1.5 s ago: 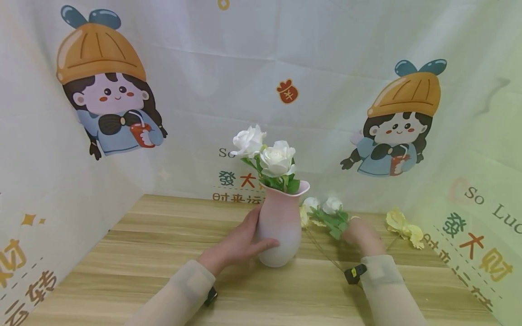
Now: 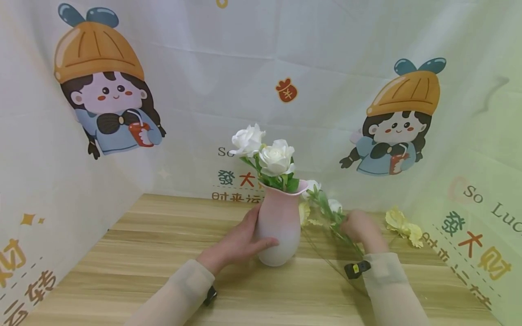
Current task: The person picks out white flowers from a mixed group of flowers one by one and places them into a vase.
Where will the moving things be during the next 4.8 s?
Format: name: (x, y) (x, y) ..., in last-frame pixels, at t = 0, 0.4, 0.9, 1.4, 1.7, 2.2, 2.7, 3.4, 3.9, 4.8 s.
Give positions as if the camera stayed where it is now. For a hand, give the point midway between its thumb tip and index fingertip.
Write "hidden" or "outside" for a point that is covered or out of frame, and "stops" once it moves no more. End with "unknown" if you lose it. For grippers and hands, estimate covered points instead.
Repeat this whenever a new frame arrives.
white rose with leafy stem: (327, 209) (326, 197) (325, 183) (325, 172) (324, 166) (329, 152) (342, 141) (376, 138) (395, 147) (407, 149)
right hand: (335, 225) (330, 218) (326, 205) (326, 196) (325, 191) (327, 182) (334, 174) (342, 167) (348, 165) (344, 165)

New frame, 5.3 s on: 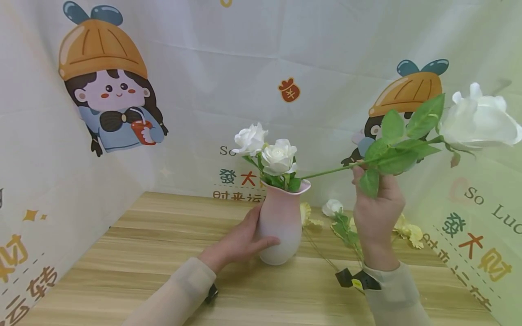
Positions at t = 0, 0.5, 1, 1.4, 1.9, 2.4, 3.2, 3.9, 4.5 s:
white rose with leafy stem: (408, 149) (389, 147) (361, 150) (330, 160) (344, 159) (340, 163) (300, 164) stops
right hand: (343, 165) (331, 169) (316, 175) (303, 184) (314, 178) (312, 179) (287, 191) (298, 184) (302, 185)

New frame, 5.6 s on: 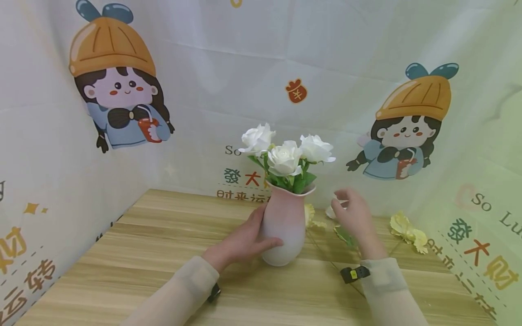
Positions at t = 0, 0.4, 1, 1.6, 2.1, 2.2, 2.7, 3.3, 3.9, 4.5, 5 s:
white rose with leafy stem: (345, 234) (345, 234) (345, 234) (345, 234) (346, 231) (346, 230) (340, 220) (339, 208) (336, 193) (336, 178) (336, 168)
right hand: (323, 194) (331, 207) (352, 233) (351, 237) (348, 236) (347, 234) (345, 231) (343, 223) (336, 209) (332, 197) (330, 191)

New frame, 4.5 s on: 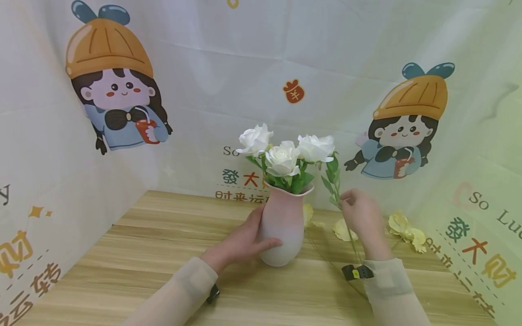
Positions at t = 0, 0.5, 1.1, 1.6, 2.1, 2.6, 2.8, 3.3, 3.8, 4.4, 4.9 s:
white rose with leafy stem: (334, 177) (334, 168) (339, 161) (350, 153) (375, 150) (395, 158) (401, 160) (400, 163) (389, 163) (370, 161) (348, 166)
right hand: (330, 197) (329, 191) (330, 186) (336, 178) (348, 171) (354, 168) (356, 166) (350, 167) (340, 169) (327, 174) (311, 178)

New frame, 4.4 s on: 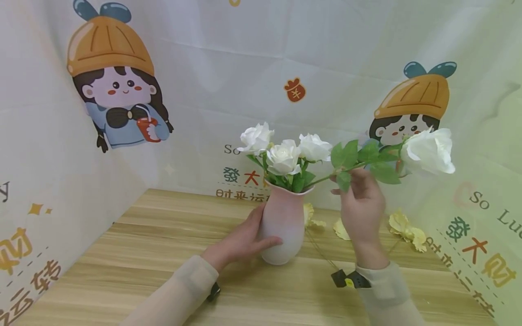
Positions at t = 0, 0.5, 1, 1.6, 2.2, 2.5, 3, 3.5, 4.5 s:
white rose with leafy stem: (371, 160) (349, 165) (333, 167) (332, 168) (335, 174) (334, 172) (322, 178) (317, 180) (308, 181)
right hand: (328, 172) (312, 177) (302, 181) (305, 177) (331, 167) (333, 166) (318, 171) (314, 174) (302, 179)

